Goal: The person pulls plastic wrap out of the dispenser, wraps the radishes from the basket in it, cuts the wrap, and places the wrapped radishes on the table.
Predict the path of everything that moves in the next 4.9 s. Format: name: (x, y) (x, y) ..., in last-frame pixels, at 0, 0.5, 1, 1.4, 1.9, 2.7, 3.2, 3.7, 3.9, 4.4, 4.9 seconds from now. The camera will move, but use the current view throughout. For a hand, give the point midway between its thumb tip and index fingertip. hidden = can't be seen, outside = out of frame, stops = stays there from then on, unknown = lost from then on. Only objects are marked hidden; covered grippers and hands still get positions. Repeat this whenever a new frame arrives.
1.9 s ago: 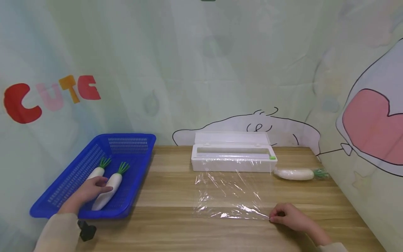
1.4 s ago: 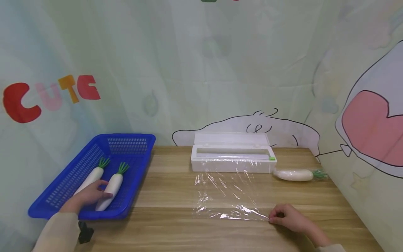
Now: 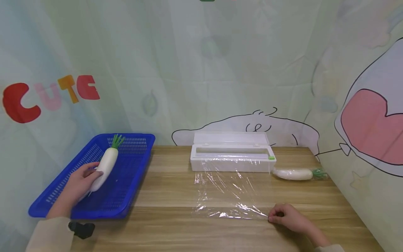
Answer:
white radish with green leaves: (106, 166) (140, 164) (193, 174) (224, 189) (238, 193) (241, 197) (239, 197) (236, 193) stops
clear plastic wrap sheet: (231, 195) (231, 194) (232, 193) (232, 195) (232, 190) (231, 189) (233, 189) (234, 190) (234, 191) (233, 188) (233, 185)
left hand: (97, 167) (129, 165) (177, 178) (208, 190) (222, 193) (223, 197) (216, 196) (194, 213) (193, 214) (191, 206) (192, 197)
right hand: (260, 218) (260, 217) (260, 216) (260, 216) (260, 216) (260, 214) (260, 212) (260, 213) (260, 212) (260, 206) (258, 194)

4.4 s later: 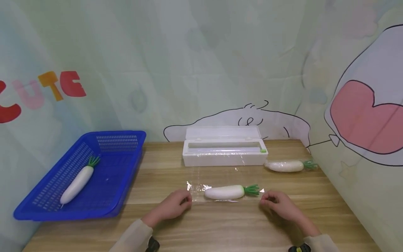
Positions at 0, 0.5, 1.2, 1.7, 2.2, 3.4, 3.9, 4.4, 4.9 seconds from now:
white radish with green leaves: (228, 193) (228, 193) (228, 193) (228, 193) (228, 193) (225, 183) (225, 182) (224, 179) (223, 175)
clear plastic wrap sheet: (225, 183) (225, 180) (225, 179) (225, 177) (225, 176) (224, 176) (225, 176) (225, 175) (224, 173)
left hand: (184, 203) (185, 193) (186, 185) (186, 181) (186, 180) (212, 186) (212, 184) (210, 178) (209, 176)
right hand: (252, 200) (251, 188) (249, 181) (247, 177) (247, 177) (249, 167) (223, 180) (221, 179) (221, 174)

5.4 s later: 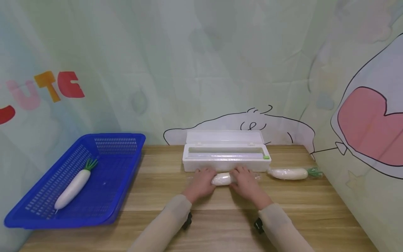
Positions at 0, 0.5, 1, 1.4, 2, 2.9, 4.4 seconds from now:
green sliding cutter: (266, 157) (266, 157) (266, 157) (266, 157) (266, 157) (266, 157) (244, 155)
left hand: (208, 179) (208, 178) (210, 177) (211, 178) (214, 179) (247, 155) (239, 157)
right hand: (222, 177) (222, 177) (225, 176) (228, 175) (232, 176) (258, 156) (255, 158)

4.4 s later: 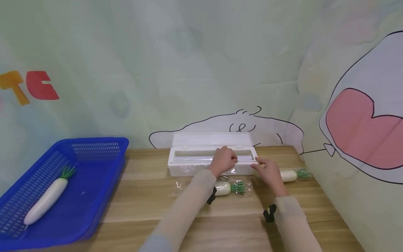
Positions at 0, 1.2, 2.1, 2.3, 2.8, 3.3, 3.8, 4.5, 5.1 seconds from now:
white radish with green leaves: (221, 188) (221, 188) (221, 188) (221, 188) (221, 188) (221, 188) (217, 198) stops
clear plastic wrap sheet: (219, 184) (219, 184) (214, 181) (214, 180) (215, 181) (215, 183) (216, 193) (217, 201) (217, 201)
green sliding cutter: (234, 158) (172, 162) hidden hidden hidden hidden (172, 161) stops
left hand: (229, 160) (166, 160) (175, 163) (175, 163) (175, 163) (174, 168) (173, 181) (169, 213) (170, 217)
right hand: (245, 160) (245, 161) (242, 163) (242, 164) (246, 168) (245, 171) (247, 178) (255, 207) (249, 214)

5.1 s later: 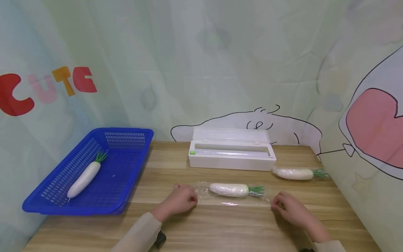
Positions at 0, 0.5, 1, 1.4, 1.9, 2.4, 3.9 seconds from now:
white radish with green leaves: (232, 190) (233, 190) (232, 190) (233, 189) (233, 189) (233, 189) (239, 201)
clear plastic wrap sheet: (233, 193) (233, 190) (232, 190) (233, 189) (233, 189) (233, 189) (239, 201)
left hand: (190, 203) (191, 194) (187, 189) (200, 184) (200, 187) (200, 187) (208, 213)
right hand: (263, 206) (261, 197) (267, 192) (256, 184) (255, 193) (257, 192) (262, 184)

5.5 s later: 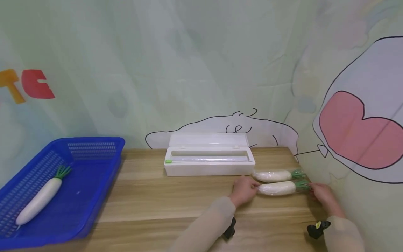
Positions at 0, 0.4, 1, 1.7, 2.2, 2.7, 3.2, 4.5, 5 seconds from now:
left hand: (251, 187) (250, 184) (238, 171) (178, 147) (170, 159) (171, 160) (174, 161) stops

